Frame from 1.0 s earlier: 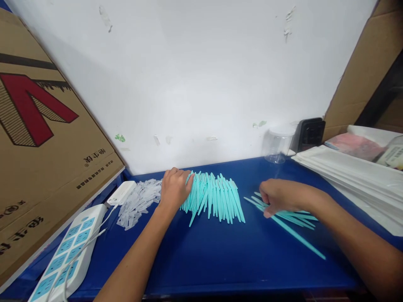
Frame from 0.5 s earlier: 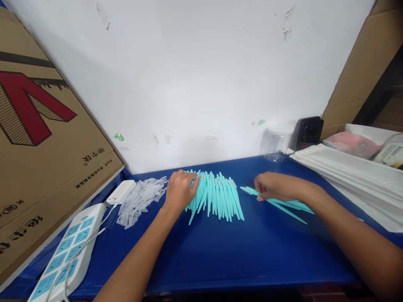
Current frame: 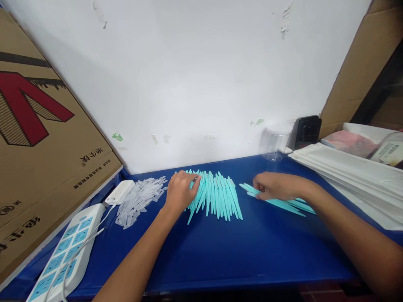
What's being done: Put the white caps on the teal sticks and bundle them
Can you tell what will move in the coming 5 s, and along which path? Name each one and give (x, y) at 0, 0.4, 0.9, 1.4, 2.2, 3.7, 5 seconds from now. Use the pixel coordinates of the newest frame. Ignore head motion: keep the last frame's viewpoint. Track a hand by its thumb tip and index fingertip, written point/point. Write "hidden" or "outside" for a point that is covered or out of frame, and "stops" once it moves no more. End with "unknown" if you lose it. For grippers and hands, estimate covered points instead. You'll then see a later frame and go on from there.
small bunch of teal sticks: (264, 197) (242, 193) (226, 201) (222, 201) (222, 198) (223, 195) (221, 199)
left hand: (200, 179)/(200, 179) (231, 196)/(231, 192) (224, 190)/(225, 189) (219, 185)/(219, 178) (225, 192)/(222, 179) (224, 190)/(214, 169) (222, 183)/(232, 185)
right hand: (255, 197)/(264, 193) (238, 194)/(248, 191) (227, 198)/(236, 197) (224, 195)/(229, 200) (224, 188)/(226, 192) (226, 181)/(222, 183) (217, 199)/(228, 211)

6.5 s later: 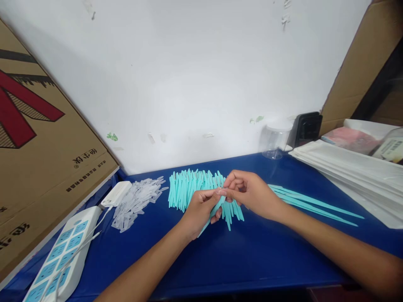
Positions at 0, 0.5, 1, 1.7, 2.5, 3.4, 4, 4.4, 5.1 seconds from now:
small bunch of teal sticks: (215, 210) (215, 207) (214, 209) (220, 204) (223, 208) (224, 200) (227, 203) (240, 186) (229, 214)
left hand: (224, 189)/(234, 198) (221, 187)/(229, 202) (221, 188)/(230, 197) (230, 195)/(229, 215) (228, 195)/(237, 206) (229, 198)/(231, 214) (235, 204)/(231, 209) (218, 186)/(220, 198) (226, 199)/(234, 183)
right hand: (221, 192)/(226, 190) (224, 183)/(222, 183) (221, 187)/(215, 186) (224, 183)/(226, 187) (224, 182)/(222, 183) (222, 202)/(210, 203) (227, 190)/(219, 204) (237, 179)/(230, 194) (219, 213)/(219, 224)

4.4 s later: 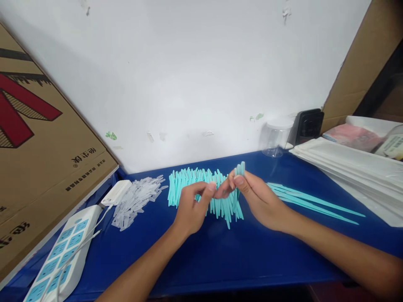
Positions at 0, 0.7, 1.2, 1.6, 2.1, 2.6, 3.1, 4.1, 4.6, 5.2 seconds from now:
small bunch of teal sticks: (238, 185) (227, 213) (224, 220) (224, 216) (226, 213) (232, 187) (244, 171) (238, 172) (235, 173) (224, 184)
left hand: (216, 185)/(219, 197) (224, 198)/(232, 182) (230, 206)/(239, 203) (226, 201)/(234, 193) (227, 197)/(235, 190) (240, 172)/(246, 172) (255, 159)/(256, 155) (244, 160)/(247, 154) (234, 155)/(237, 150) (220, 172)/(223, 167)
right hand: (235, 177)/(228, 193) (217, 212)/(217, 223) (213, 222)/(220, 246) (215, 213)/(226, 236) (215, 213)/(225, 225) (227, 189)/(227, 204) (237, 170)/(235, 187) (236, 184)/(242, 187) (233, 179)/(233, 183) (224, 198)/(224, 200)

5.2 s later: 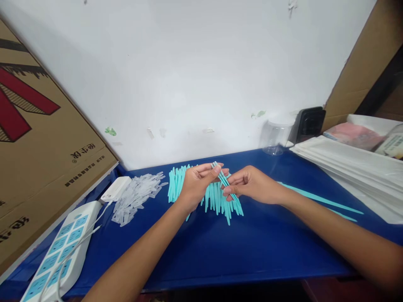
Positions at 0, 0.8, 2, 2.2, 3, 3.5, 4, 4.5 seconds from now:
small bunch of teal sticks: (224, 180) (224, 183) (224, 186) (223, 186) (220, 184) (220, 184) (226, 191) (226, 187)
translucent white caps: hidden hidden hidden hidden (208, 164) (209, 164) (216, 170) (216, 170)
left hand: (221, 168)/(223, 164) (221, 168)/(222, 166) (221, 168)/(223, 169) (221, 167)/(222, 168) (212, 162)/(211, 156) (214, 162)/(214, 158) (222, 169)/(222, 162) (220, 168)/(224, 167)

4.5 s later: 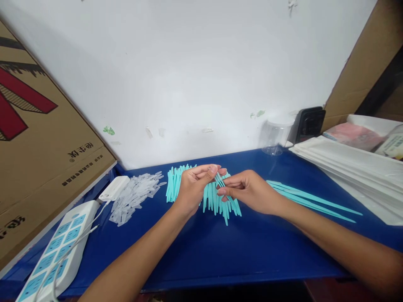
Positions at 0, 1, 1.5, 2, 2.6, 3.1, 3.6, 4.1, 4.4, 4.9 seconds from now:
small bunch of teal sticks: (224, 187) (228, 188) (231, 179) (231, 181) (231, 180) (226, 198) (220, 191) (222, 182) (236, 183) (231, 189)
translucent white caps: (214, 170) (179, 155) (148, 177) hidden hidden hidden hidden hidden hidden hidden
left hand: (218, 168)/(222, 167) (176, 148)/(180, 147) (150, 179)/(147, 179) (149, 183)/(145, 181) (169, 164)/(168, 163) (223, 190)/(228, 191) (220, 186)/(217, 192) (219, 183)/(216, 178) (238, 235)/(235, 195) (234, 220)/(228, 198)
right hand: (219, 193)/(226, 201) (220, 194)/(248, 194) (224, 182)/(230, 187) (224, 183)/(231, 188) (223, 183)/(231, 188) (220, 199)/(219, 205) (216, 195)/(215, 204) (221, 185)/(226, 189) (228, 180)/(238, 185) (221, 187)/(232, 187)

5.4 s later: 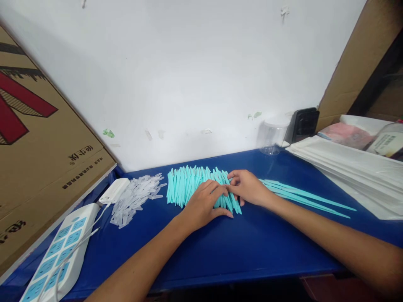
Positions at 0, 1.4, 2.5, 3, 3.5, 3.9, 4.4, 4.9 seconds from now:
teal stick with cap: hidden (288, 189) (244, 173) (219, 189) (218, 205) (220, 204) stops
teal stick with cap: hidden (298, 191) (259, 184) (248, 195) (232, 202) (230, 206) (229, 206) (229, 210)
left hand: (236, 220)/(228, 199) (230, 209)/(231, 199) (222, 187)/(223, 181) (207, 172)/(213, 177) (221, 184)/(222, 187) (221, 186)/(221, 193) (220, 183)/(228, 189) (223, 186)/(226, 195)
right hand: (220, 187)/(226, 181) (276, 177)/(279, 173) (241, 180)/(255, 181) (231, 180)/(233, 190) (227, 179)/(223, 183) (223, 183)/(219, 188) (221, 182)/(216, 182) (222, 181)/(216, 182)

